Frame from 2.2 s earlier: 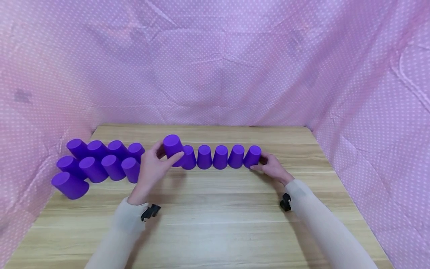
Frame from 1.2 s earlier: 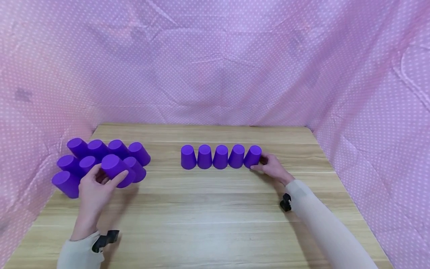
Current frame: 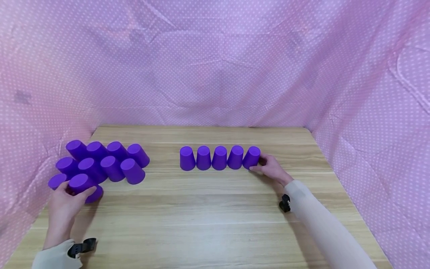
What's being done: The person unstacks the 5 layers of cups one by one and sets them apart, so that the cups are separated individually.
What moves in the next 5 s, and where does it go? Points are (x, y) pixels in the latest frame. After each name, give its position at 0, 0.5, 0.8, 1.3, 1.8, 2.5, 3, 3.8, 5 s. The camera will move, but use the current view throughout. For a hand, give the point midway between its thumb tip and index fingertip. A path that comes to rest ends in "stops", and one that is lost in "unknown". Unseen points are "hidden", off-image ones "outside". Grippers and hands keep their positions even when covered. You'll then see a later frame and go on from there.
purple plastic cup: (187, 158) (187, 158) (187, 158) (187, 158) (187, 158) (187, 158) (187, 158) (162, 170) (115, 189)
left hand: (81, 186) (85, 186) (87, 185) (84, 164) (143, 152) (179, 150) (186, 153) (158, 163) (107, 182)

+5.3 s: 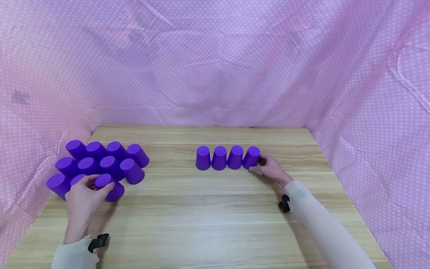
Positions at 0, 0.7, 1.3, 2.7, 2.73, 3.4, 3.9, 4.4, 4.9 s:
purple plastic cup: (203, 158) (203, 158) (203, 158) (203, 159) (202, 158) (174, 167) (150, 177) (132, 188) (127, 189)
left hand: (101, 182) (99, 169) (130, 156) (203, 155) (202, 155) (172, 163) (145, 172) (128, 182) (122, 185)

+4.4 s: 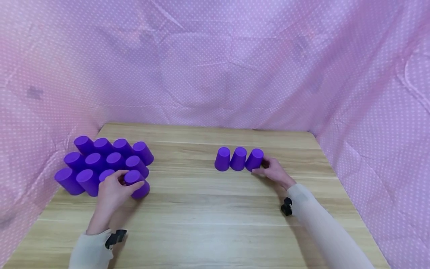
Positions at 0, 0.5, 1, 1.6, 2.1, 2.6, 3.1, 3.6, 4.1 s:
purple plastic cup: (222, 159) (222, 159) (222, 159) (222, 159) (222, 159) (223, 158) (215, 155) (185, 148) (168, 149)
left hand: (133, 178) (127, 181) (128, 173) (170, 160) (205, 154) (225, 154) (215, 150) (183, 143) (165, 143)

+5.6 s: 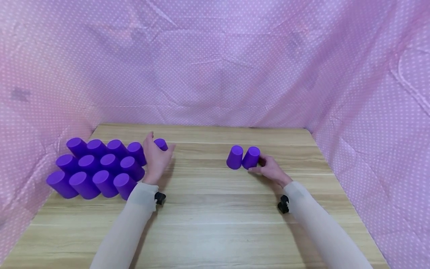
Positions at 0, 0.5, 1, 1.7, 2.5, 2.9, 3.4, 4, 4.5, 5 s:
purple plastic cup: (234, 157) (234, 157) (234, 157) (230, 156) (198, 156) (183, 161) (167, 165) (158, 165) stops
left hand: (160, 138) (193, 143) (226, 153) (230, 153) (196, 154) (181, 158) (164, 162) (152, 163) stops

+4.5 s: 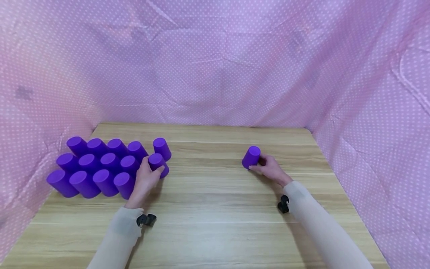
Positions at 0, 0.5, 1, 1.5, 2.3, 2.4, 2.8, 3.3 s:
purple plastic cup: (251, 158) (251, 157) (242, 158) (204, 170) (170, 187) (168, 187) (165, 188) (164, 188)
right hand: (249, 163) (249, 163) (240, 164) (202, 174) (167, 191) (165, 191) (162, 192) (162, 191)

